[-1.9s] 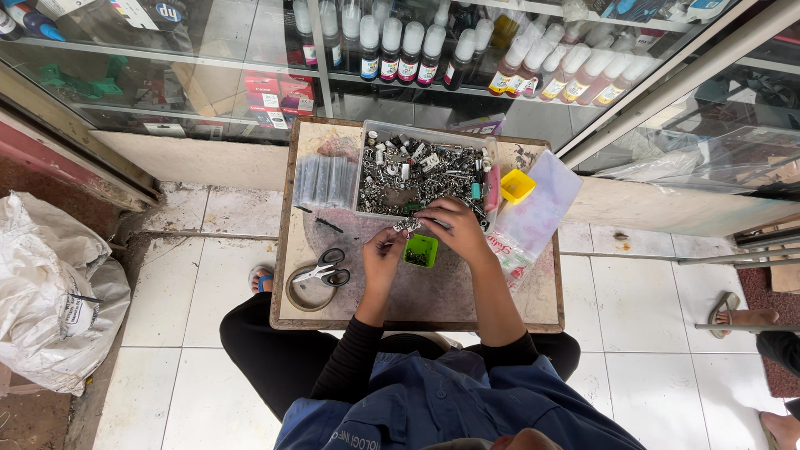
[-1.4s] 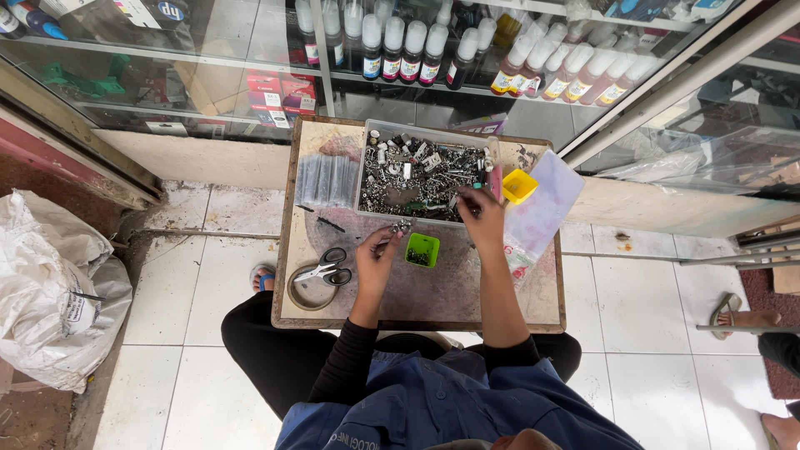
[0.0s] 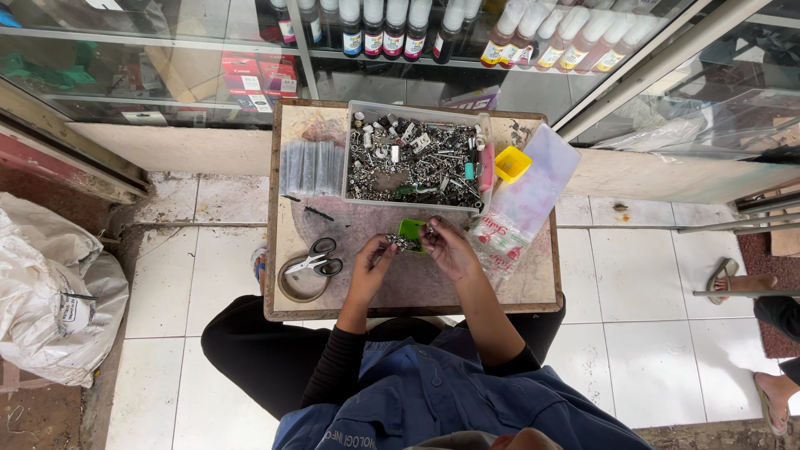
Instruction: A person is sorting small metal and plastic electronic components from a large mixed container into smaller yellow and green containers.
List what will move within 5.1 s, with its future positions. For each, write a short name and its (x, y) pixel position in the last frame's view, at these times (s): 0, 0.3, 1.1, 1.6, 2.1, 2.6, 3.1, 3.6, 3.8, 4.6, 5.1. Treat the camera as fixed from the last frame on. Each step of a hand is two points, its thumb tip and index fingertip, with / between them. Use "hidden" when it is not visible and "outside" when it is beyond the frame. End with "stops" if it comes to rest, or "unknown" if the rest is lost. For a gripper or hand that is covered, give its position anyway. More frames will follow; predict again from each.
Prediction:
right hand: (430, 221)/(428, 225) (411, 228)/(412, 220) (412, 232)/(406, 229) (449, 215)/(412, 205) (409, 243)/(408, 236) (422, 233)/(414, 227) (427, 231)/(418, 222) (422, 238)/(414, 219) (424, 240)/(408, 220) (409, 229)/(406, 226) (408, 240)/(411, 233)

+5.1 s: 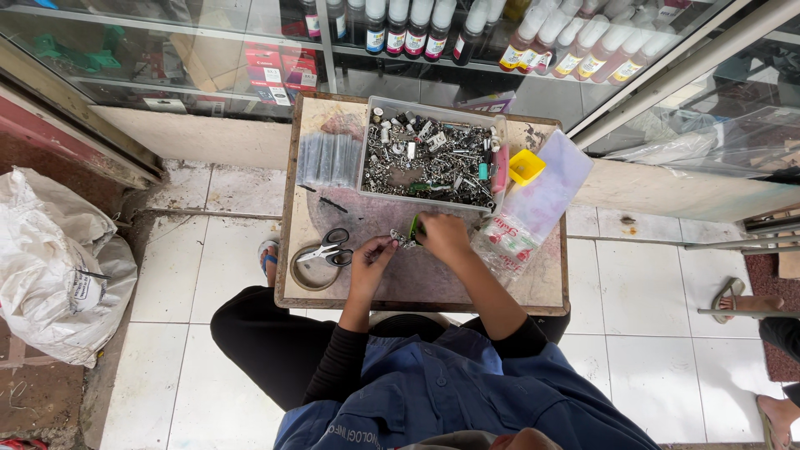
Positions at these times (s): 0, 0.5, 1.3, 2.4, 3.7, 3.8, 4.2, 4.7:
thin tool with a clump of small metal parts: (400, 239) (408, 239) (413, 232) (413, 237) (408, 235) (410, 237) stops
left hand: (396, 241)/(396, 241) (405, 241)/(405, 241) (409, 230)/(411, 230) (412, 237)/(412, 237) stops
right hand: (420, 237)/(423, 230) (414, 240)/(412, 219) (410, 228)/(413, 214) (420, 239)/(419, 235) (416, 234)/(417, 231) stops

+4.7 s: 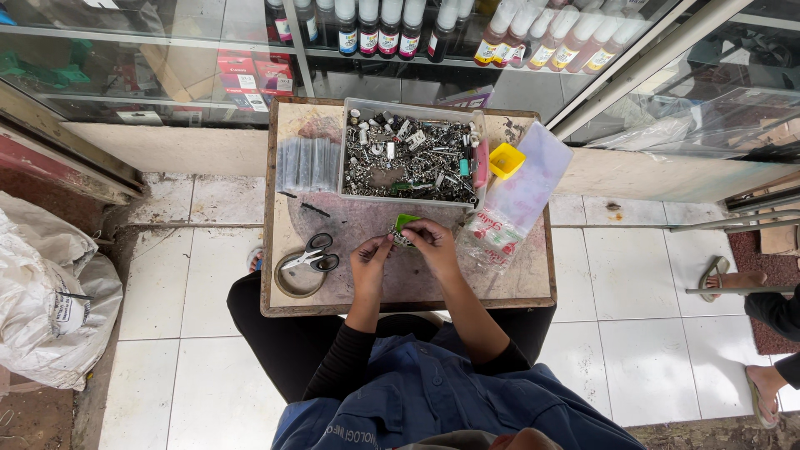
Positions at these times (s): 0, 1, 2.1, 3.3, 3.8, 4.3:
right hand: (400, 231)/(403, 226) (410, 236)/(407, 228) (418, 226)/(404, 212) (406, 231)/(404, 232) (400, 238)/(401, 232) (404, 232)/(406, 233)

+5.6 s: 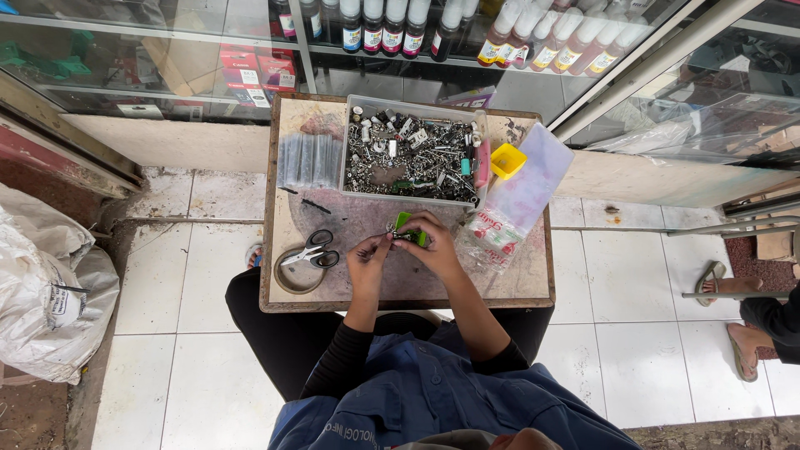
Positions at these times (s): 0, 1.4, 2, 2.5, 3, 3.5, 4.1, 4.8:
thin tool with a clump of small metal parts: (395, 234) (398, 234) (394, 232) (399, 235) (393, 234) (390, 233) (398, 238) (370, 209)
left hand: (390, 233)/(394, 240) (389, 235)/(392, 233) (394, 235)/(396, 234) (390, 235)/(393, 233) (387, 236)/(390, 236) (390, 236)/(391, 237) (391, 237)/(394, 239) (361, 208)/(368, 215)
right hand: (395, 240)/(398, 229) (417, 221)/(402, 216) (399, 231)/(402, 232) (429, 209)/(426, 211) (413, 209)/(412, 199) (397, 235)/(394, 232) (409, 226)/(403, 219) (418, 223)/(419, 215)

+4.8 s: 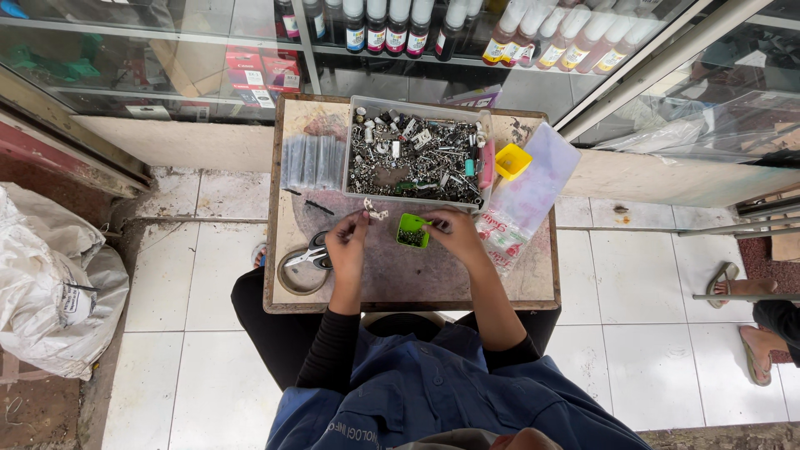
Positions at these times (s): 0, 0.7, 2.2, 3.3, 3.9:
clear plastic bag: hidden hidden hidden (489, 250) (475, 263)
left hand: (364, 211)/(370, 218) (368, 180)/(366, 178) (362, 270)/(367, 256) (488, 266)/(485, 223) (469, 320)/(468, 314)
right hand: (421, 225)/(422, 217) (485, 187)/(487, 183) (493, 243)/(495, 250) (485, 258)/(490, 253) (482, 203)/(484, 194)

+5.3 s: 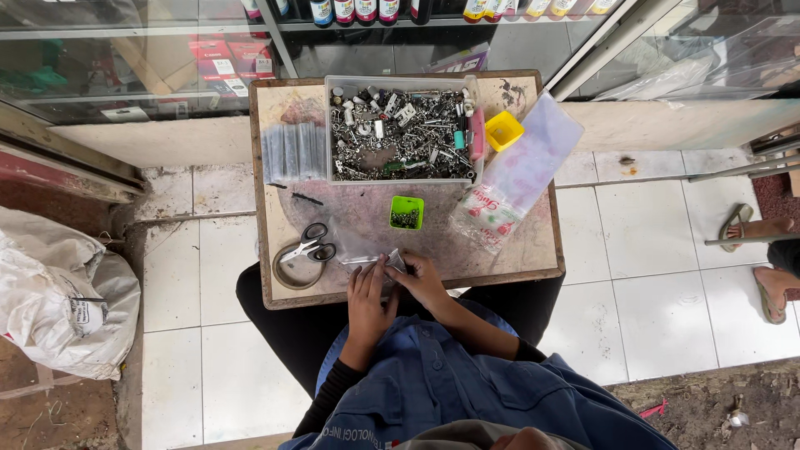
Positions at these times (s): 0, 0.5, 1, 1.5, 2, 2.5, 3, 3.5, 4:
small green container: (406, 212) (406, 212) (406, 212) (405, 217) (443, 255) (414, 247) (398, 226) (389, 220) (442, 225)
clear plastic bag: (369, 256) (371, 261) (368, 249) (373, 244) (371, 229) (370, 229) (381, 231) (381, 232) (388, 225)
left hand: (397, 284)/(383, 255) (369, 273)/(377, 249) (382, 267)/(397, 234) (388, 252)/(385, 250) (404, 239)/(414, 226) (409, 220)/(412, 215) (396, 208)/(402, 203) (387, 208)/(393, 199) (378, 204)/(392, 196)
right hand: (382, 266)/(392, 274) (397, 278)/(390, 271) (406, 250)/(394, 231) (405, 231)/(406, 193) (445, 280)/(444, 235) (417, 267)/(418, 226) (394, 229)/(404, 208) (384, 219)/(397, 205) (450, 246)/(450, 203)

